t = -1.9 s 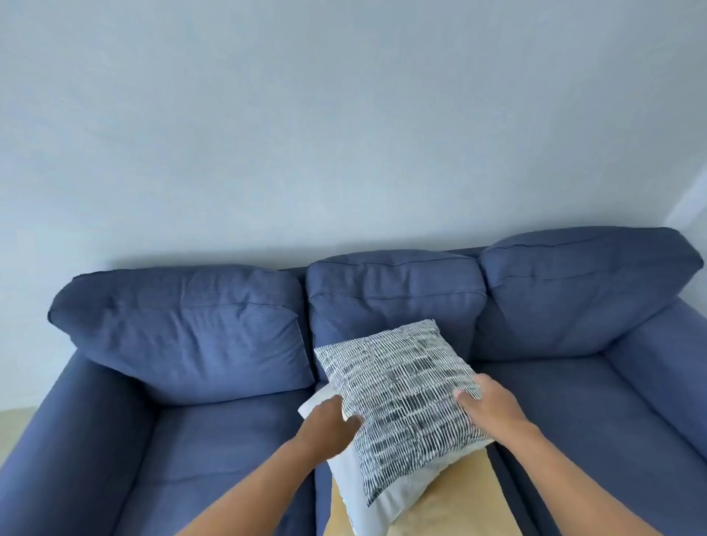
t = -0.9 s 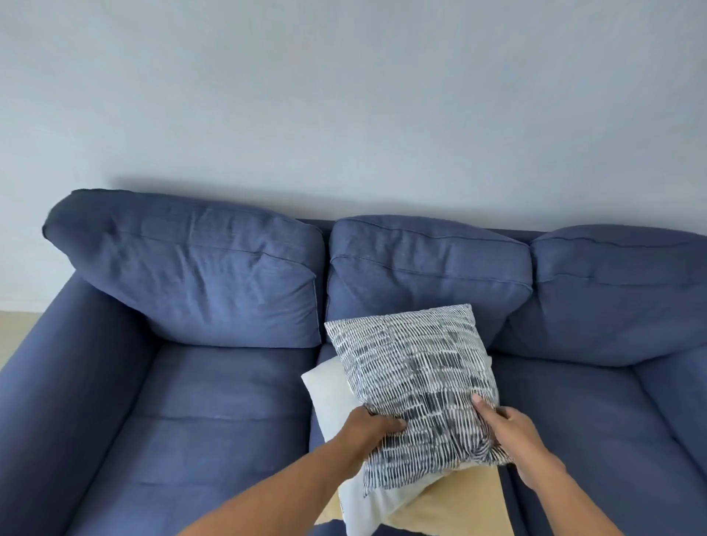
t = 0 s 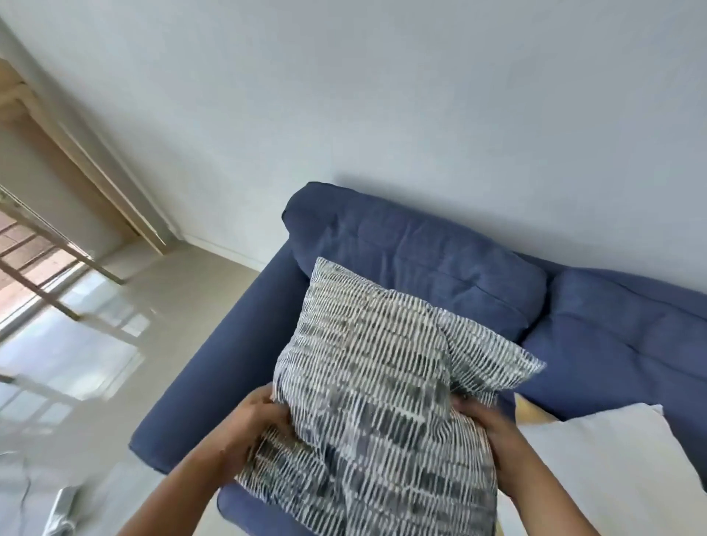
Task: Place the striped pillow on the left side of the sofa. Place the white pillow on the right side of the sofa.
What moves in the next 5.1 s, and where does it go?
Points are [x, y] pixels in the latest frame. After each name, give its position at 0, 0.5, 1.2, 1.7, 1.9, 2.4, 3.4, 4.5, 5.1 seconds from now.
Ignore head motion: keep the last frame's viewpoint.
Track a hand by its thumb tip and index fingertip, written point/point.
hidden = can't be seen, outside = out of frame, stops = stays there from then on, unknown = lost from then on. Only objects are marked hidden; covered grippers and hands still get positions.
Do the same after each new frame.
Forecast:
black-and-white striped pillow: [381, 403] [378, 373] [348, 358] stops
white pillow: [613, 475] [613, 475] [613, 475] [613, 475] [613, 475] outside outside hidden hidden
left hand: [293, 422]/[311, 396] [324, 352]/[317, 335] [380, 441]/[380, 421] [523, 514]/[536, 512] [557, 531]/[566, 531] [552, 512]/[534, 517] outside outside outside
right hand: [447, 409]/[433, 386] [396, 367]/[406, 354] [522, 456]/[522, 447] outside outside outside outside unknown

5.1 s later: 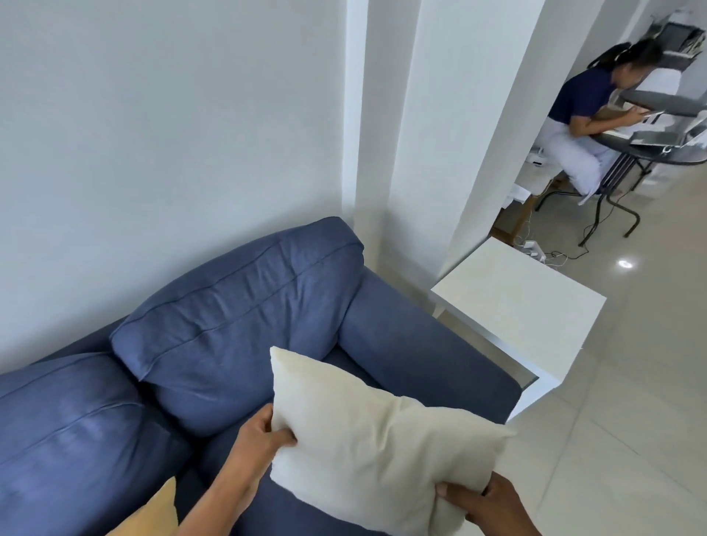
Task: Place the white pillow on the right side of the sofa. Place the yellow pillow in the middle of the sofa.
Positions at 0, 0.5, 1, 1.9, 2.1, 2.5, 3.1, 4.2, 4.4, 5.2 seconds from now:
white pillow: [376, 448] [378, 395] [387, 371] [370, 371] [354, 373] [308, 368] [303, 363] stops
left hand: [294, 443]/[300, 417] [333, 369]/[341, 354] [352, 334]/[352, 334] [331, 349]/[329, 346] [313, 361]/[311, 353] [275, 382]/[270, 372] [288, 390]/[274, 394] outside outside outside
right hand: [435, 502]/[449, 470] [434, 409]/[438, 403] [427, 381]/[434, 376] [413, 361]/[418, 363] [394, 348]/[397, 350] [345, 329]/[347, 327] [334, 339]/[334, 329] outside outside outside

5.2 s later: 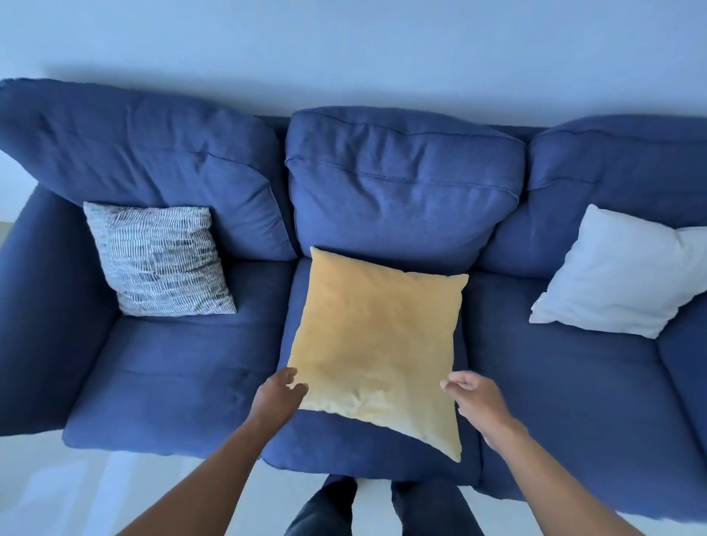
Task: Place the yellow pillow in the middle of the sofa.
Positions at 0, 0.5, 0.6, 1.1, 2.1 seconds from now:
yellow pillow: [378, 343] [377, 337] [379, 335] [381, 304] [374, 271]
left hand: [303, 392]/[294, 376] [311, 396]/[296, 390] [315, 392]/[303, 391] [305, 267]/[293, 282] [317, 253]/[289, 250]
right hand: [441, 389]/[445, 384] [424, 402]/[447, 406] [426, 401]/[437, 406] [471, 290]/[464, 300] [470, 233]/[462, 246]

